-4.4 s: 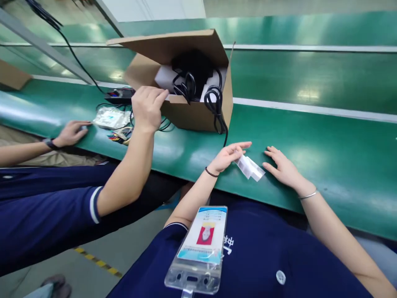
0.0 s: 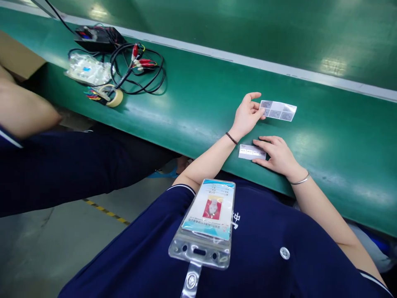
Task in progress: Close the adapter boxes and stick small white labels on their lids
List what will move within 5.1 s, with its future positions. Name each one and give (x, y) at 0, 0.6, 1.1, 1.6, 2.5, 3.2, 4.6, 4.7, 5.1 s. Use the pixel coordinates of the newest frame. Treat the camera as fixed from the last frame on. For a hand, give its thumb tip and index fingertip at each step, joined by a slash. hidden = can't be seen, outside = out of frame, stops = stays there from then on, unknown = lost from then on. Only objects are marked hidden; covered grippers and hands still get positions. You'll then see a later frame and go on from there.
backing strip with large gray labels: (278, 110) (284, 114) (298, 121) (289, 132) (289, 133) (298, 137) (373, 135) (362, 126) (294, 121)
backing strip with small labels: (252, 152) (300, 137) (366, 127) (349, 136) (375, 130) outside hidden hidden hidden
left hand: (262, 110)/(261, 97) (269, 112)/(276, 107) (290, 135)/(291, 122) (286, 133)/(284, 132) (297, 138)/(290, 133) (284, 135)/(290, 137) (368, 105)/(350, 123) (362, 96)/(336, 117) (279, 95)/(271, 120)
right hand: (252, 161)/(253, 142) (273, 146)/(274, 138) (295, 135)/(298, 129) (289, 136)/(290, 130) (295, 134)/(291, 133) (305, 132)/(326, 115) unknown

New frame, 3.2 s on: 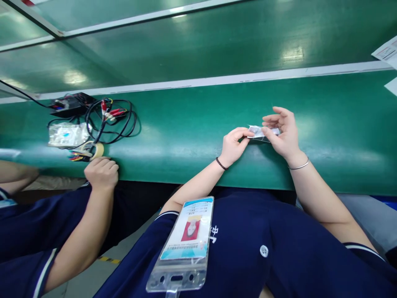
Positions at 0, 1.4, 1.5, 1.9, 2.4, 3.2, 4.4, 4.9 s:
backing strip with large gray labels: (259, 135) (297, 122) (285, 118) (216, 137) (211, 142) (243, 158) (230, 141) (237, 142)
backing strip with small labels: (263, 131) hidden hidden hidden hidden hidden (270, 134) (287, 97)
cardboard adapter box: hidden outside outside (295, 82) (302, 81) (288, 64) (290, 57) (290, 57)
small white label: hidden hidden hidden hidden outside (289, 55) (284, 63) (284, 63)
left hand: (249, 136)/(253, 137) (279, 101)/(277, 118) (269, 96)/(264, 116) (190, 123)/(199, 142) (182, 125)/(192, 142) (221, 154)/(218, 168) (234, 128)/(242, 133) (239, 106)/(243, 103)

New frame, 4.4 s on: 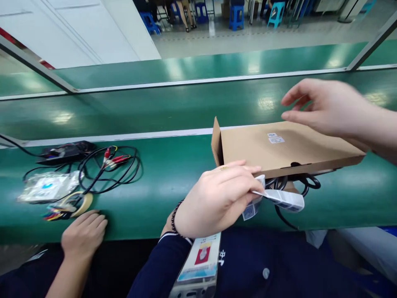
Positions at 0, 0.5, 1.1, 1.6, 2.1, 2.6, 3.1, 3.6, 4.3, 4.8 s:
backing strip with large gray labels: (253, 203) (262, 207) (281, 188) (299, 194) (290, 187) (281, 239) (307, 216) hidden hidden hidden
backing strip with small labels: (282, 199) (292, 184) (321, 223) (358, 255) (356, 242) (337, 252) (291, 206) (287, 204) stops
cardboard adapter box: (282, 153) (282, 153) (282, 153) (282, 153) (282, 153) (282, 153) (275, 148) (271, 143) stops
long silvery white label: hidden hidden hidden (323, 159) (318, 148) (353, 135) (283, 147) (284, 154) stops
left hand: (254, 192)/(261, 196) (261, 183)/(263, 181) (269, 202)/(280, 211) (299, 213)/(305, 218) (299, 210)/(299, 210) (273, 216)/(284, 226) (262, 199)/(271, 205) (258, 193)/(263, 209) (256, 192)/(267, 209) (260, 190)/(266, 207)
right hand: (280, 118)/(283, 110) (279, 189)/(282, 178) (286, 193)/(288, 183) (313, 192)/(318, 184) (312, 198)/(302, 183) (376, 150)/(382, 154) (285, 131)/(295, 137) (269, 136)/(281, 140) stops

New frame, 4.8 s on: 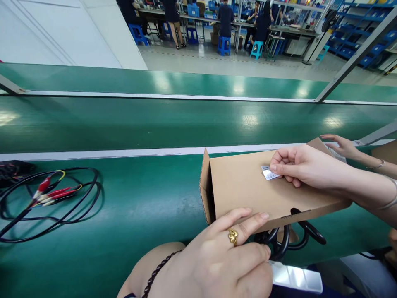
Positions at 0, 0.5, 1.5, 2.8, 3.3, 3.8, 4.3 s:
backing strip with large gray labels: hidden hidden hidden hidden hidden (221, 238) (281, 202)
backing strip with small labels: (297, 278) (295, 278) (294, 278) hidden hidden (264, 222) (304, 163)
cardboard adapter box: (273, 189) (272, 189) (273, 188) hidden (234, 155) (78, 193) (78, 193)
long silvery white label: (272, 174) (271, 174) (272, 174) (73, 166) stops

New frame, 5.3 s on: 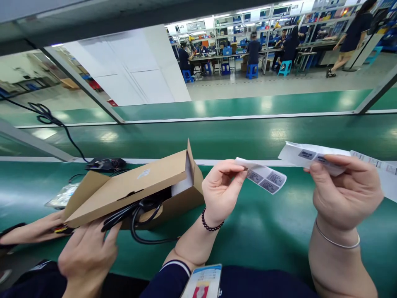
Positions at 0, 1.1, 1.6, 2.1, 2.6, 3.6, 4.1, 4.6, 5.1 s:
backing strip with large gray labels: (263, 175) (265, 177) (256, 189) (253, 195) (261, 190) (264, 177) (258, 179) (264, 174) (267, 184)
backing strip with small labels: (313, 156) (291, 153) (267, 168) (260, 166) (263, 164) (274, 156) (271, 160) (278, 154) (280, 154)
left hand: (247, 173)/(243, 167) (267, 189)/(262, 168) (249, 177)/(239, 151) (252, 174)/(251, 160) (256, 179)/(255, 157) (252, 174)/(249, 149) (248, 173)/(235, 143) (262, 186)/(251, 149) (254, 181)/(257, 181)
right hand: (304, 167)/(329, 156) (278, 184)/(300, 161) (270, 192)/(270, 178) (266, 192)/(271, 161) (272, 186)/(277, 155) (279, 173)/(290, 146) (275, 178)/(286, 150) (279, 175)/(298, 146) (294, 172)/(302, 146)

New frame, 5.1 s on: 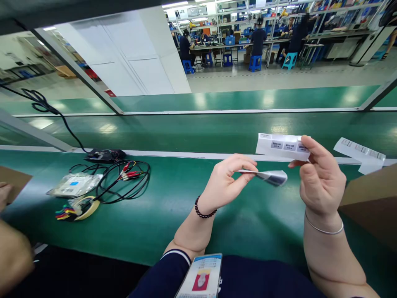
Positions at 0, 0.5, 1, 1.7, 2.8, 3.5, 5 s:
backing strip with large gray labels: (268, 176) (262, 177) (252, 185) (199, 244) hidden (268, 240) (258, 236)
backing strip with small labels: (283, 147) (262, 163) (249, 168) (210, 236) hidden (269, 209) (246, 209)
cardboard adapter box: (373, 211) (373, 211) (361, 178) (266, 181) (272, 191) (249, 183) (249, 183)
left hand: (255, 174)/(258, 174) (245, 173)/(251, 173) (231, 181)/(236, 184) (195, 226)/(196, 240) unknown
right hand: (296, 165)/(306, 139) (284, 186)/(286, 152) outside (292, 172)/(297, 148) (324, 188)/(303, 190) (267, 214)/(257, 204) (263, 211)/(253, 208)

